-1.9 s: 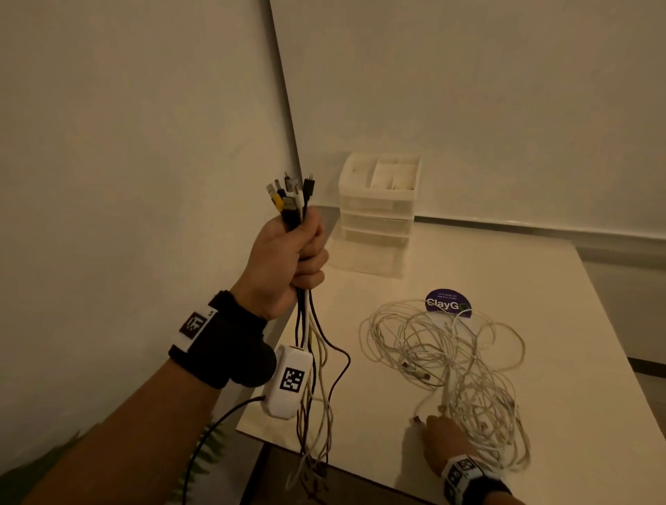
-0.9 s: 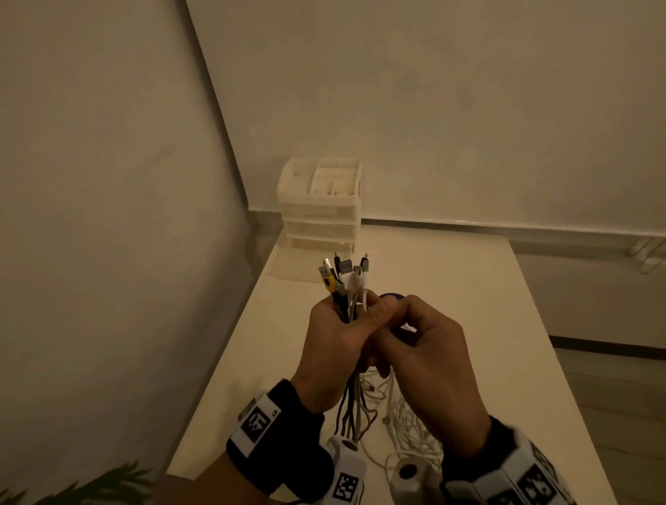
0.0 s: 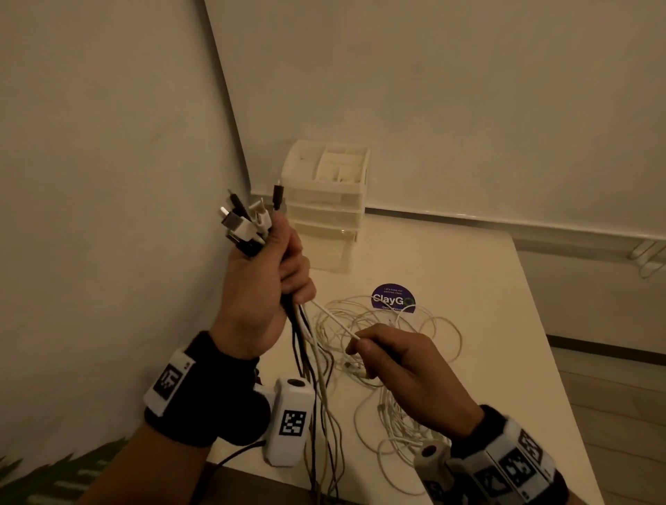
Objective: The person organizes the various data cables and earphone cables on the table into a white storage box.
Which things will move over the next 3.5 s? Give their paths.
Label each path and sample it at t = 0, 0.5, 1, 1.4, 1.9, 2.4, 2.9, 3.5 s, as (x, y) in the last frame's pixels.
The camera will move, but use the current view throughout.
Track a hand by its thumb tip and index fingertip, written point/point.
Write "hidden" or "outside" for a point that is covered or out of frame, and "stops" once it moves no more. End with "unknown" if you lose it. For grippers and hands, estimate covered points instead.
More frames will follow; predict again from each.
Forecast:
bundle of black, white and yellow data cables: (296, 314) (306, 364) (301, 364) (238, 326) (330, 368) (261, 326) (307, 363) (251, 313)
white data cable: (343, 328) (376, 348) (379, 333) (334, 302) (391, 336) (355, 297) (371, 321) (329, 288)
left hand: (280, 215)/(294, 255) (370, 330)/(364, 333) (360, 306)/(361, 305) (249, 233)/(246, 256) (367, 320)/(382, 311) (294, 240)/(295, 232) (352, 296)/(366, 282) (256, 218)/(257, 212)
right hand: (361, 341)/(349, 354) (374, 338)/(374, 362) (387, 327)/(379, 353) (388, 343)/(383, 362) (382, 314)/(381, 343) (394, 325)/(385, 345) (372, 298)/(368, 323) (369, 327)/(366, 351)

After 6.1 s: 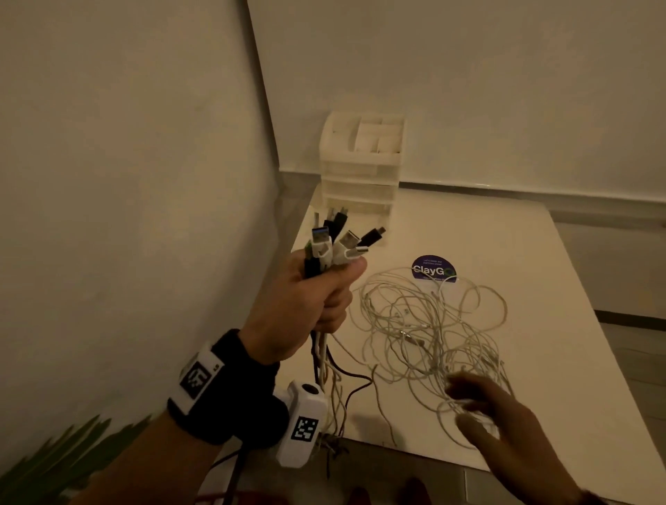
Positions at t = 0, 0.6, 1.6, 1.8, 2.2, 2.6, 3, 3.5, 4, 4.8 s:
bundle of black, white and yellow data cables: hidden (317, 337) (332, 320) (336, 320) (401, 310) (426, 296) (398, 300) (429, 271) (405, 280) (397, 283)
white data cable: hidden hidden hidden hidden hidden hidden (454, 302) (479, 281) (485, 260) (516, 238)

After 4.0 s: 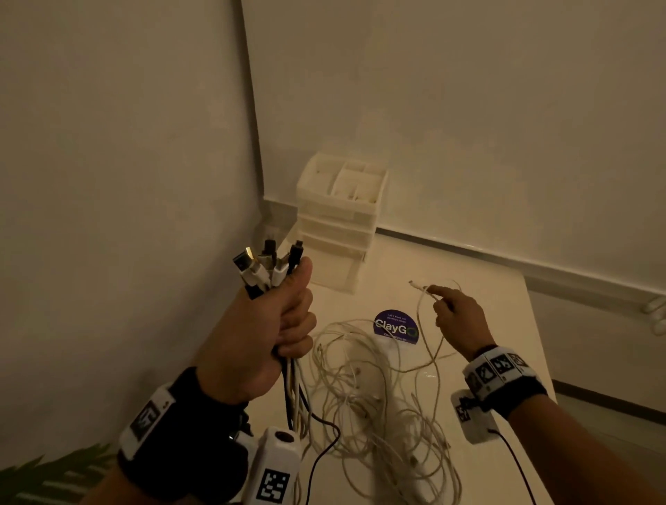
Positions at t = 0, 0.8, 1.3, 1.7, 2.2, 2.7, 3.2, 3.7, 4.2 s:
bundle of black, white and yellow data cables: (290, 373) (287, 372) (322, 380) (341, 371) (350, 362) (291, 301) (252, 302) (271, 314) (220, 313)
white data cable: (435, 333) (461, 320) (436, 306) (441, 315) (397, 340) (358, 325) (368, 351) (367, 397) (354, 385)
left hand: (310, 265)/(279, 310) (318, 272)/(280, 314) (366, 282)/(367, 321) (381, 271)/(396, 291) (390, 264)/(391, 290) (277, 204)/(290, 231) (232, 179)/(239, 223) (267, 197)/(268, 235) (207, 190)/(210, 233)
right hand: (439, 301)/(428, 290) (477, 266)/(474, 273) (476, 260)/(466, 259) (467, 257)/(479, 255) (383, 299)/(404, 295) (408, 386)/(405, 403) (476, 386)/(453, 378) (500, 399)/(496, 370) (421, 413)/(426, 430)

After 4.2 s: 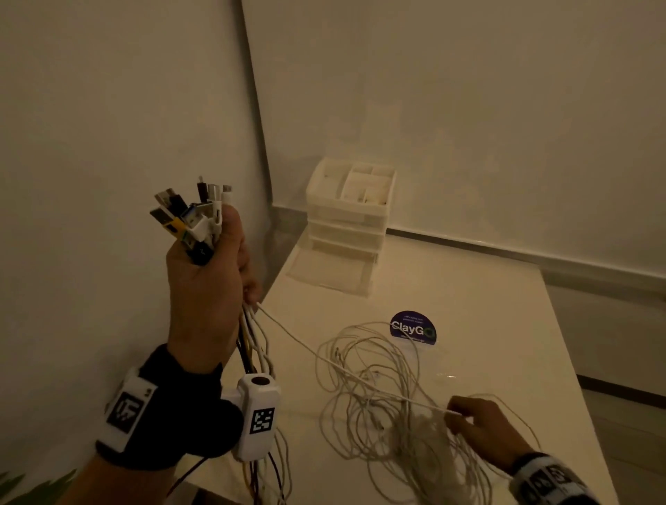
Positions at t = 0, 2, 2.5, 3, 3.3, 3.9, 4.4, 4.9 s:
bundle of black, white and yellow data cables: (249, 328) (312, 346) (244, 385) (208, 430) (225, 456) (221, 441) (259, 381) (310, 412)
white data cable: (380, 392) (398, 323) (347, 403) outside hidden hidden hidden hidden
left hand: (229, 207)/(235, 250) (318, 234)/(323, 266) (275, 271)/(270, 306) (252, 308)/(256, 356) (246, 345)/(255, 413) (207, 342)/(154, 391) (234, 285)/(188, 335) (333, 285)/(270, 334)
right hand: (446, 416)/(452, 433) (456, 395)/(455, 412) unknown

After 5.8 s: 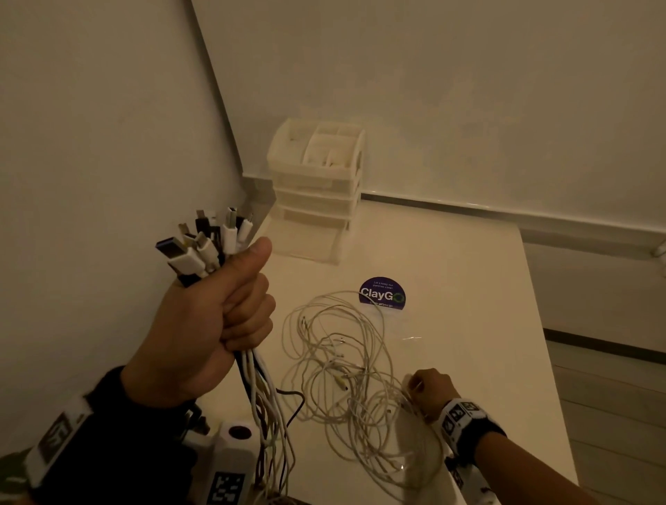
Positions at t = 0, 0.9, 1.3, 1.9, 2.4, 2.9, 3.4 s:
bundle of black, white and yellow data cables: (250, 364) (247, 344) (245, 335) (242, 324) (102, 244) (210, 350) (153, 268)
white USB cable: (414, 389) (413, 282) (350, 278) (256, 296) (209, 297) (282, 330) (235, 259)
left hand: (267, 249)/(216, 309) (264, 224)/(302, 241) (283, 229)/(307, 230) (261, 204)/(268, 243) (6, 92)/(34, 150) (285, 267)/(275, 293) (118, 138)/(117, 177)
right hand: (412, 387)/(409, 391) (450, 209)/(435, 195) (348, 228)/(321, 221) (248, 270)/(272, 278) (316, 349)/(308, 363) (293, 255)/(280, 285) (320, 340)/(310, 367)

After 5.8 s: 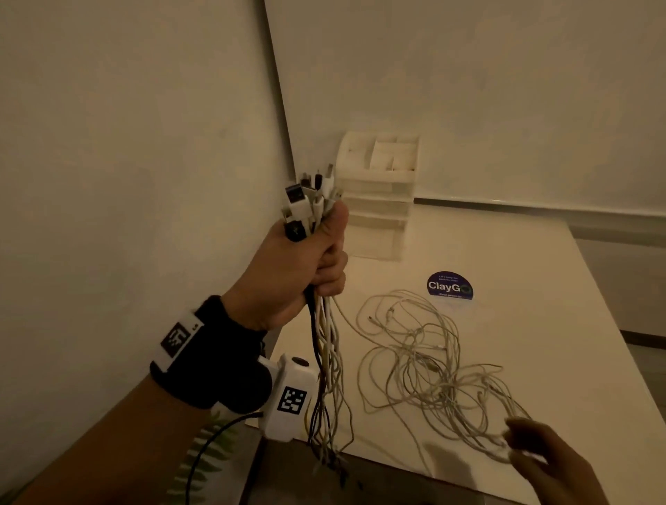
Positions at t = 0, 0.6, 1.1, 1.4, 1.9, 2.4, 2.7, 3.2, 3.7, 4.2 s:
bundle of black, white and yellow data cables: hidden (316, 364) (323, 314) (340, 315) (398, 301) (385, 308) (407, 293) (455, 259) (451, 284) (445, 281)
thin white USB cable: (484, 367) (484, 367) (484, 367) (484, 367) (459, 348) (441, 335) (464, 293) (578, 231) (502, 231) (488, 228)

